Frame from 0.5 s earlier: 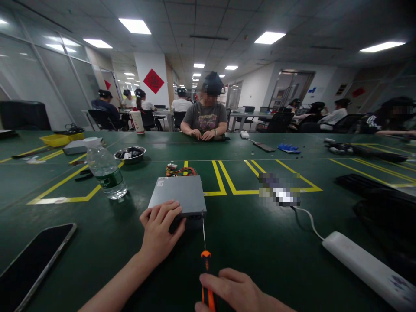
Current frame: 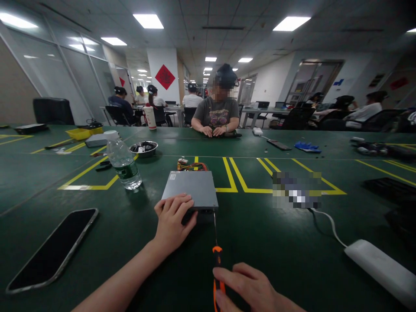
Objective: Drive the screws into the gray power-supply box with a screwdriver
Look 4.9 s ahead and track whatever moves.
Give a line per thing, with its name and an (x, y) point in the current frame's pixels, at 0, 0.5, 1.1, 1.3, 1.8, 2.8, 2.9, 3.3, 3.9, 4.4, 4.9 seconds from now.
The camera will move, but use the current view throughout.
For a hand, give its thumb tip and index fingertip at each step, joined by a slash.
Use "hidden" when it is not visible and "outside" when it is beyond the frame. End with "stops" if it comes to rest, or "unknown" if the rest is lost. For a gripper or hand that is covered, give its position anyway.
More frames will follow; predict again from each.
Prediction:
orange and black screwdriver: (218, 256) (219, 256) (219, 256) (217, 256) (208, 263) (202, 257) (201, 258) (196, 255) (199, 258) stops
right hand: (219, 293)/(213, 287) (224, 297)/(216, 298) (224, 297)/(219, 298) (223, 296)/(210, 297) (223, 310)/(208, 285) outside/(198, 302) outside/(197, 302) outside/(185, 303) outside/(197, 304) outside/(196, 305) outside/(197, 311)

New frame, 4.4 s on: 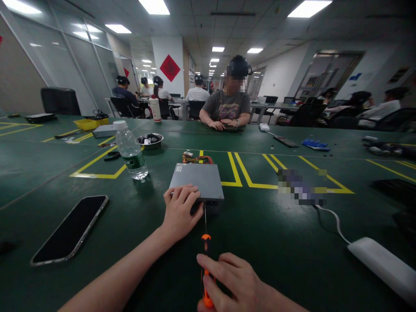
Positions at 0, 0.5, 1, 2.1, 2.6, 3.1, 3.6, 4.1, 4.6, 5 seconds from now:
right hand: (205, 308)/(204, 285) (204, 308)/(205, 290) (206, 305)/(204, 287) (207, 308)/(203, 282) (213, 304)/(212, 282) (217, 302)/(216, 283) (214, 307)/(216, 279) outside/(211, 279) (213, 311)/(206, 276) outside/(207, 279)

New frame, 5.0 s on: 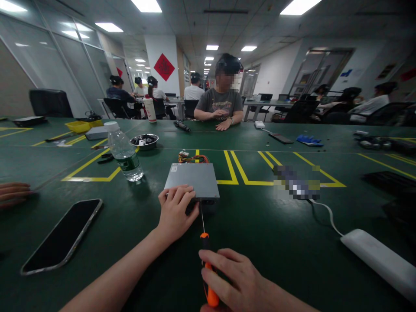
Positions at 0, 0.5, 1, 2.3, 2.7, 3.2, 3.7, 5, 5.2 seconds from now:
orange and black screwdriver: (205, 243) (205, 243) (204, 244) (206, 245) (230, 246) (229, 244) (227, 244) (225, 244) (223, 244)
right hand: outside/(202, 278) outside/(195, 279) (200, 310)/(196, 279) outside/(204, 279) (233, 301)/(230, 278) (231, 302)/(230, 277) (229, 305)/(228, 276) outside/(225, 280) outside/(215, 276)

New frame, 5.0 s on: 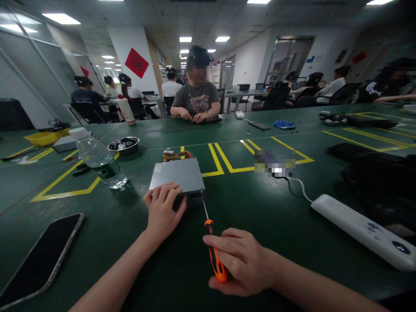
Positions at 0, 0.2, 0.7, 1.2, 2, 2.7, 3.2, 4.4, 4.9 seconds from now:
right hand: (215, 289)/(213, 260) (218, 288)/(204, 259) (217, 285)/(210, 259) (215, 282)/(211, 260) (214, 282)/(203, 263) (212, 283)/(216, 266) (213, 277)/(217, 265) (212, 272)/(213, 261) (211, 256)/(219, 259)

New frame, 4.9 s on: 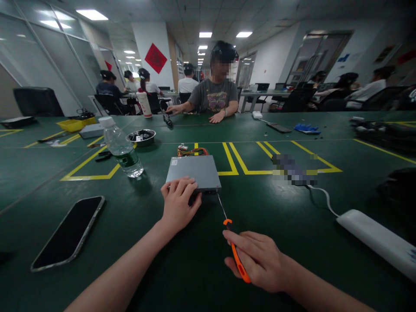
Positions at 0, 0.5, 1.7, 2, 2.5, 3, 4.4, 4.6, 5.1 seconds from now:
orange and black screwdriver: (229, 228) (217, 232) (212, 233) (213, 230) (210, 228) (213, 228) (213, 227) (214, 227) (209, 232)
right hand: (228, 257)/(235, 261) (220, 268)/(225, 267) (224, 261)/(211, 248) (216, 253)/(210, 235) (215, 260)/(203, 243) (218, 254)/(209, 237) (219, 259)/(211, 243) (216, 257)/(214, 240) (205, 262)/(212, 240)

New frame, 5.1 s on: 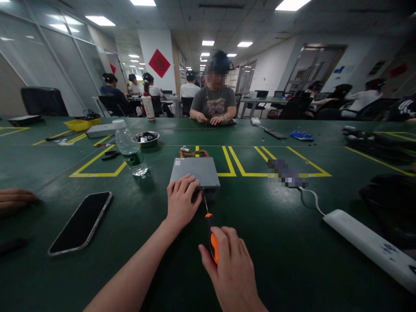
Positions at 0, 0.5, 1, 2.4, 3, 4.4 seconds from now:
orange and black screwdriver: (210, 221) (213, 221) (214, 222) (215, 222) (233, 219) (230, 218)
right hand: (206, 244)/(212, 229) (217, 241)/(216, 226) (217, 238)/(214, 226) (218, 230)/(214, 223) (238, 231)/(237, 227) (234, 241)/(227, 228)

